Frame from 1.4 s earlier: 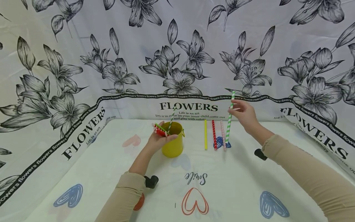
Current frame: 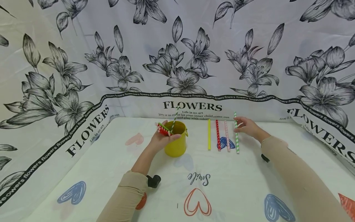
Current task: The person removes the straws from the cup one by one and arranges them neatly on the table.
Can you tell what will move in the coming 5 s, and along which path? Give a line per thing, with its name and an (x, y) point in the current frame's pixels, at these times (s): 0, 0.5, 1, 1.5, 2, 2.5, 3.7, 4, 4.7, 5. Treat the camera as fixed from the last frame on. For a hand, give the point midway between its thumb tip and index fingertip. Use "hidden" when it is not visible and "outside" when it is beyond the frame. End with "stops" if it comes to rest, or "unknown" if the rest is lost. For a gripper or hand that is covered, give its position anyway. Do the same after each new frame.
right hand: (231, 125) (230, 129) (232, 135) (232, 137) (232, 135) (233, 132) (165, 127) (158, 127) (157, 128) (159, 129)

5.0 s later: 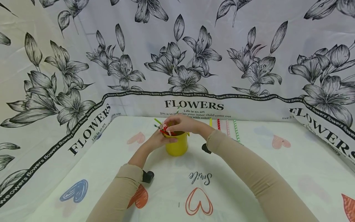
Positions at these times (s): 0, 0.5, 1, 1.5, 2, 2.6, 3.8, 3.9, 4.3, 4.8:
red and white striped straw: (168, 131) (174, 127) (188, 127) (199, 118) (219, 114) (239, 124) (244, 134) (244, 134) (246, 137) (245, 137)
left hand: (173, 132) (169, 126) stops
right hand: (161, 128) (171, 128) (182, 127) (199, 110) (219, 101) (230, 106) (237, 124) (238, 124) (239, 129) (242, 137)

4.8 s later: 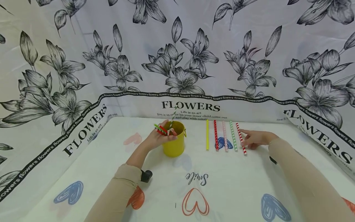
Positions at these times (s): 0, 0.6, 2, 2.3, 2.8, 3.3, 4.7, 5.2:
right hand: (238, 138) (236, 139) (243, 136) (241, 134) (226, 134) (212, 130) (174, 131) (168, 133)

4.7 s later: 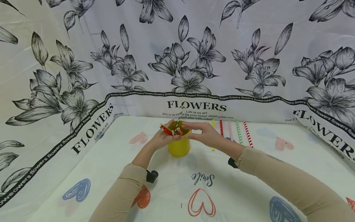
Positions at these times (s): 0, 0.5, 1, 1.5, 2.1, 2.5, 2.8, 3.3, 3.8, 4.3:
red straw with white spots: (180, 131) (179, 131) (185, 128) (190, 126) (213, 113) (231, 110) (239, 117) (254, 118) (260, 121) (260, 128)
right hand: (180, 130) (174, 133) (179, 128) (186, 124) (217, 104) (234, 97) (240, 102) (249, 106) (255, 111) (254, 119)

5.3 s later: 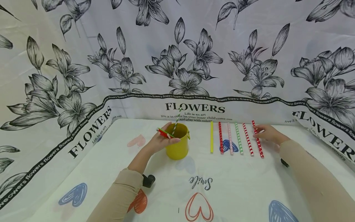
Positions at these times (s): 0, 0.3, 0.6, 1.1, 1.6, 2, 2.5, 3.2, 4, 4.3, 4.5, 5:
red straw with white spots: (258, 139) (255, 139) (256, 141) (257, 143) (259, 143) (260, 143) (260, 143) (259, 151) stops
right hand: (250, 132) (251, 133) (253, 137) (253, 138) (253, 139) (253, 139) (253, 137) (258, 136) (246, 127) (232, 121) (222, 118) (200, 115)

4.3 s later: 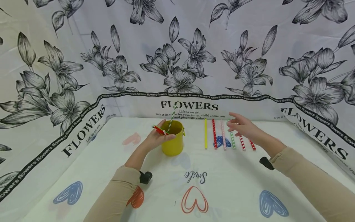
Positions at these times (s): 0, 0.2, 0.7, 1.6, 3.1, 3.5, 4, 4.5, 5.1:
dark green and white striped straw: (171, 120) (171, 120) (171, 120) (172, 120) (195, 114) (209, 112) (218, 127) (215, 150) (211, 164)
right hand: (225, 118) (216, 115) (194, 112) (169, 112) (196, 104) (212, 101) (219, 110) (210, 129) (204, 146)

